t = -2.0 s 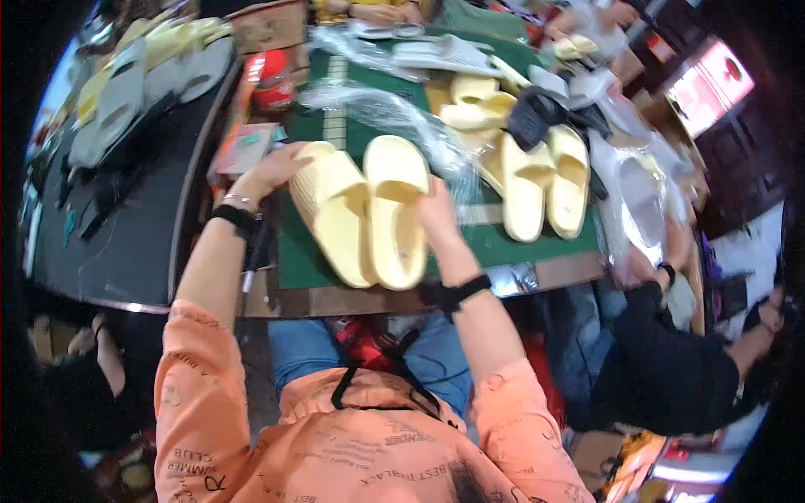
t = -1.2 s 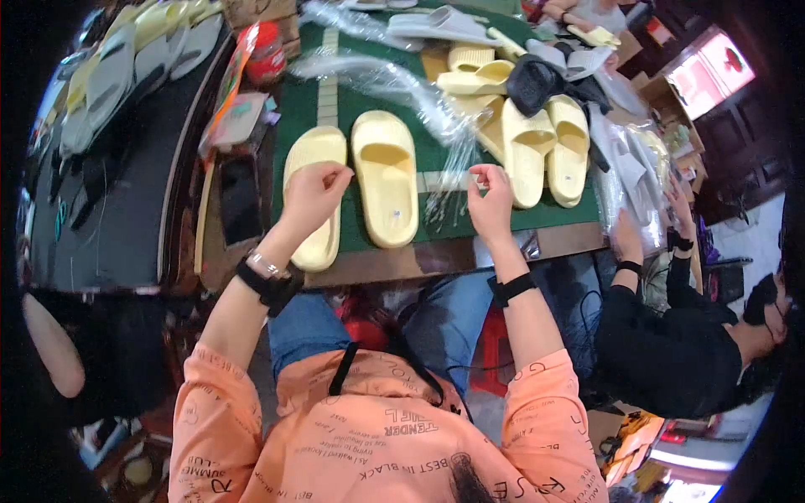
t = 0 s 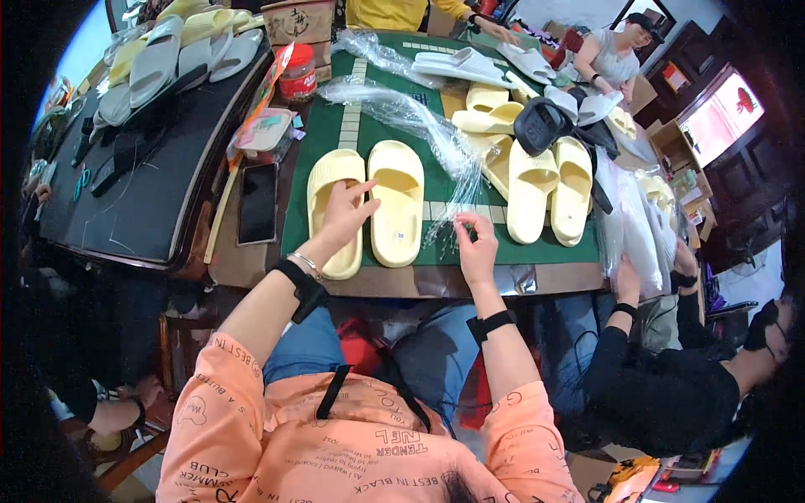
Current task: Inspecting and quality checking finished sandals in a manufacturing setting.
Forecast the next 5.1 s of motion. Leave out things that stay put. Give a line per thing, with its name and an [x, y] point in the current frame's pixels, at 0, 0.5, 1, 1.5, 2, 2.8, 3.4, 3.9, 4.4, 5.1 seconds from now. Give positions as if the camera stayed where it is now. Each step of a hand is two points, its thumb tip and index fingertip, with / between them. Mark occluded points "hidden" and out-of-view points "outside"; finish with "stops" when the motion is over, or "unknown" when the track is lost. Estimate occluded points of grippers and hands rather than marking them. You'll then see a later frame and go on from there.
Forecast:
pale yellow slide sandal: [335, 211] [342, 211] [343, 212] [334, 219] [348, 216] [348, 231] stops
thin clear plastic tie: [460, 216] [425, 207] [381, 197] hidden hidden hidden hidden hidden hidden hidden
left hand: [378, 204]/[375, 186] [383, 216]/[382, 187] [343, 215]/[357, 204] [334, 165]/[328, 171] [349, 160]/[351, 166] [356, 150]/[358, 148] [377, 154]/[380, 151] [381, 161]/[382, 157] [382, 172]/[383, 167] [383, 171]/[384, 168]
right hand: [458, 225]/[462, 223] [627, 84]/[620, 83] [391, 201]/[387, 193] [332, 177]/[320, 153] [341, 179]/[334, 173] [449, 218]/[456, 224] [365, 241]/[368, 233] [424, 239]/[427, 241] [485, 230]/[485, 228] [509, 211]/[510, 215]

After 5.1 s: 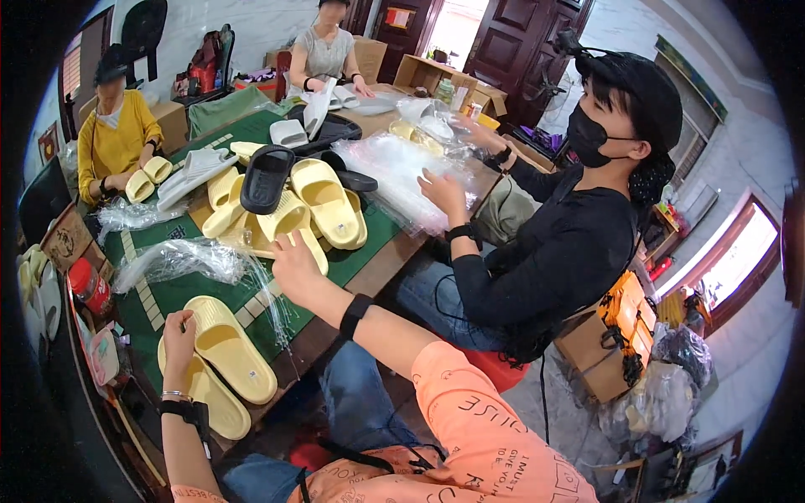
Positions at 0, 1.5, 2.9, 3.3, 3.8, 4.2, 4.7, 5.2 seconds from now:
pale yellow slide sandal: [230, 348] [216, 357] [232, 358] stops
left hand: [189, 319]/[189, 315] [179, 331]/[181, 328] [171, 309]/[176, 306] [144, 305]/[162, 297] [183, 304]/[182, 298] [181, 304]/[182, 301] stops
right hand: [285, 270]/[289, 271] [182, 331]/[175, 345] [183, 316]/[181, 314] [178, 309]/[178, 305] [188, 294]/[188, 296] [188, 292]/[190, 292] [186, 298]/[189, 299] [186, 298]/[189, 301]

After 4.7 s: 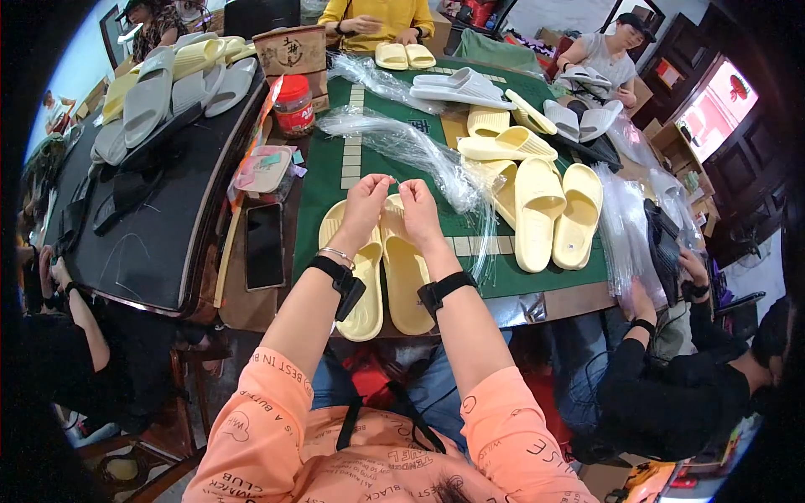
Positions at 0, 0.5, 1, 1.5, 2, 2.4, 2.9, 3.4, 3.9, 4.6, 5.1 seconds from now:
thin clear plastic tie: [395, 182] [397, 184] [395, 187] [388, 191] [391, 191] [385, 191] stops
right hand: [402, 187]/[401, 189] [401, 187]/[400, 191] [400, 189]/[399, 193] [388, 191]/[383, 198] [394, 191]/[390, 198] [389, 192]/[387, 198] [389, 192]/[386, 197] [388, 193]/[385, 197] [387, 192]/[385, 196] [387, 193]/[386, 196] [371, 272]/[375, 258]

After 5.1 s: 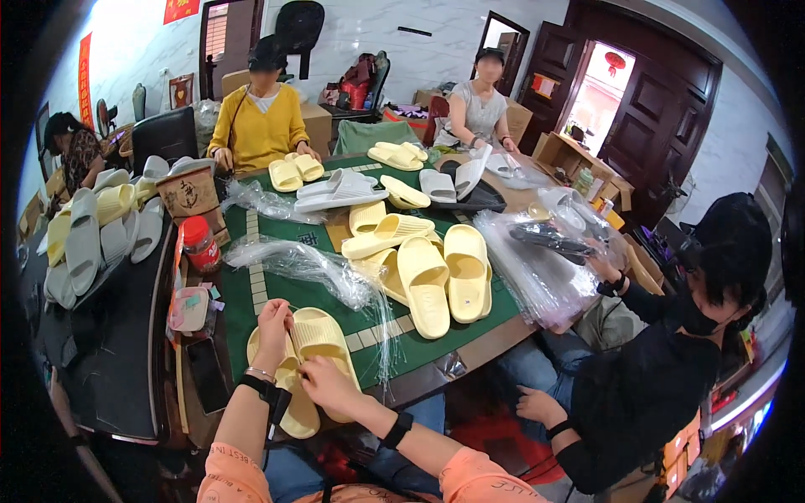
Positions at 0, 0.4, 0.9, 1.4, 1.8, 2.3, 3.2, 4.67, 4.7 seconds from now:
pale yellow slide sandal: [287, 384] [282, 374] [413, 228] [408, 241] stops
pale yellow slide sandal: [324, 361] [322, 356] [463, 227] [459, 243] stops
left hand: [285, 304]/[288, 305] [267, 342]/[272, 331] [324, 451]/[328, 449] [395, 446]/[391, 443] [424, 444]/[421, 441] [419, 443]/[410, 430] [417, 440]/[405, 432] [132, 311]/[143, 331] [119, 296]/[128, 312]
right hand: [299, 379]/[299, 366] [282, 376]/[286, 357] [428, 235]/[440, 219] [469, 362]/[470, 360] [443, 435]/[436, 433] [450, 431]/[446, 433] [421, 433]/[421, 433] [382, 374]/[383, 369] [383, 375]/[383, 371]

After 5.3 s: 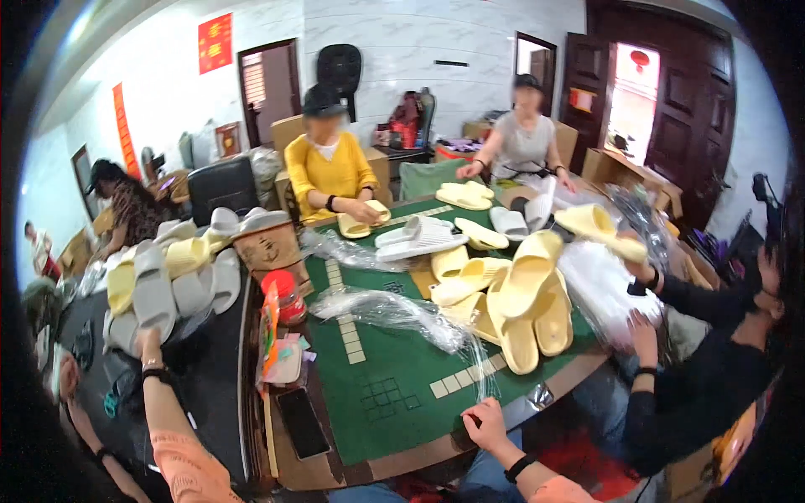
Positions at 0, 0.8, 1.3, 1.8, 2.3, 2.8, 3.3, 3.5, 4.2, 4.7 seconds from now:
light grey slide sandal: hidden [239, 284] [454, 396] [407, 403] [385, 408] [381, 419] [379, 415] stops
light grey slide sandal: [153, 289] [289, 174] [536, 360] [565, 350] [428, 382] stops
left hand: [154, 326]/[153, 329] [217, 301]/[234, 290] [413, 419]/[427, 410] [346, 400]/[339, 384] [351, 359]/[346, 348] [400, 414]/[402, 411] [410, 397]/[399, 408] [406, 393]/[391, 400] [405, 392]/[393, 392] [405, 394]/[396, 395]
right hand: [467, 417]/[467, 417] [451, 402]/[460, 375] [473, 417]/[483, 387] [556, 385]/[533, 340] [454, 372]/[452, 365] [493, 426]/[486, 422] [486, 429]/[483, 429] [481, 433]/[481, 432] [487, 393]/[488, 392] [491, 423]/[483, 421]

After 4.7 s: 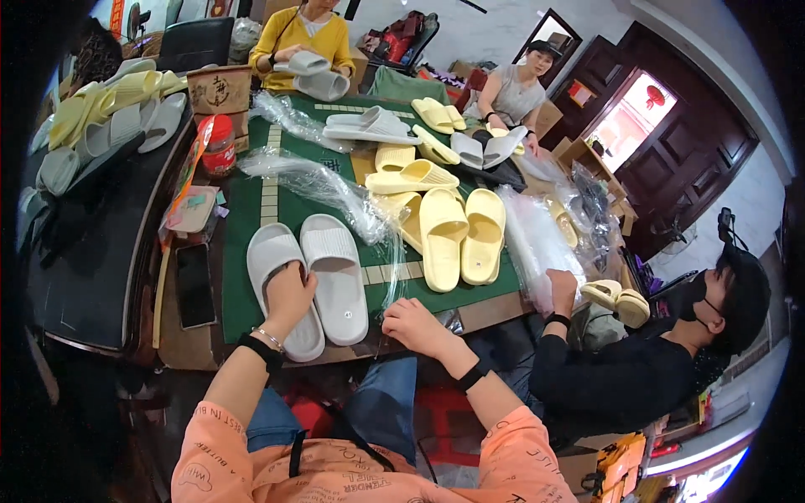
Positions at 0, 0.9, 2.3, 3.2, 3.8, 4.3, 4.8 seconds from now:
thin clear plastic tie: [385, 312] [491, 190] [417, 254] [483, 294] [448, 297] [415, 301] [378, 287]
left hand: [312, 275]/[301, 275] [315, 274]/[302, 275] [412, 262]/[392, 260] [391, 263]/[384, 260] [570, 407]/[649, 345] [93, 226]/outside unknown
right hand: [395, 334]/[387, 329] [526, 183]/[522, 178] [420, 259]/[421, 258] [490, 295]/[489, 294] [453, 300]/[450, 298] [420, 303]/[420, 300] [382, 293]/[385, 288]

